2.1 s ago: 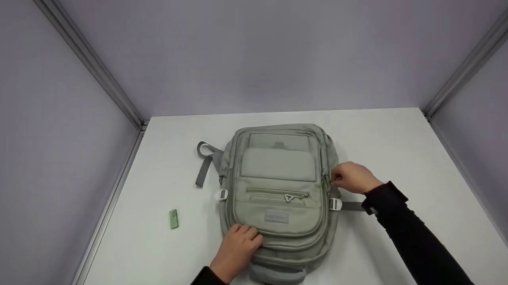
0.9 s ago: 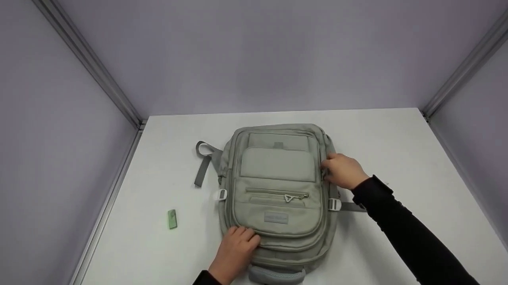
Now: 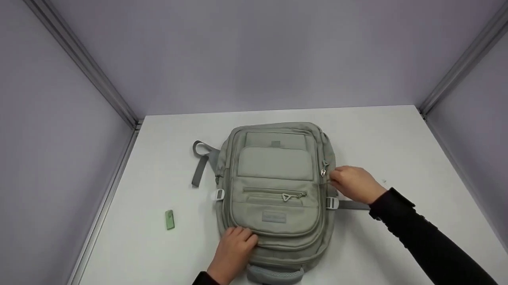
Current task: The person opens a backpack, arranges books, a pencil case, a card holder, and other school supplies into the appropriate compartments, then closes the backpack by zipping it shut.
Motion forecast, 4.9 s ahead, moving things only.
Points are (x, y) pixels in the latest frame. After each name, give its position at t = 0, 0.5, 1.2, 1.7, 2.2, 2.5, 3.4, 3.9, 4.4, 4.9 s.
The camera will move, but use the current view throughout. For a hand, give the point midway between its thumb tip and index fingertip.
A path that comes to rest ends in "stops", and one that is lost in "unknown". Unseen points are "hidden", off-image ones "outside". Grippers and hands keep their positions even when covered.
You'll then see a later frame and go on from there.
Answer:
left hand: (254, 239) (255, 238) (259, 235) (261, 234) (261, 233) (270, 237) (252, 243) (225, 220) (223, 182) (224, 171)
right hand: (331, 182) (325, 210) (301, 241) (264, 244) (260, 243) (264, 248) (282, 231) stops

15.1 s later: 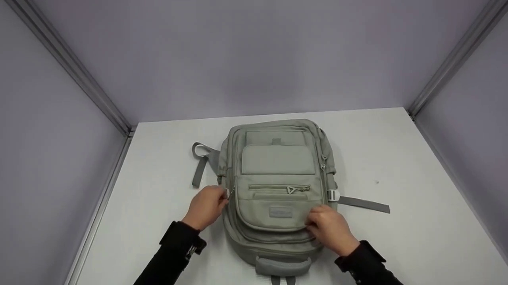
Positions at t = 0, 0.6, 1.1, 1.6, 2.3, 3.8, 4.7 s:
left hand: (227, 200) (255, 242) (293, 245) (274, 229) stops
right hand: (308, 224) (309, 224) (309, 224) (297, 236) (290, 236) (337, 214) unknown

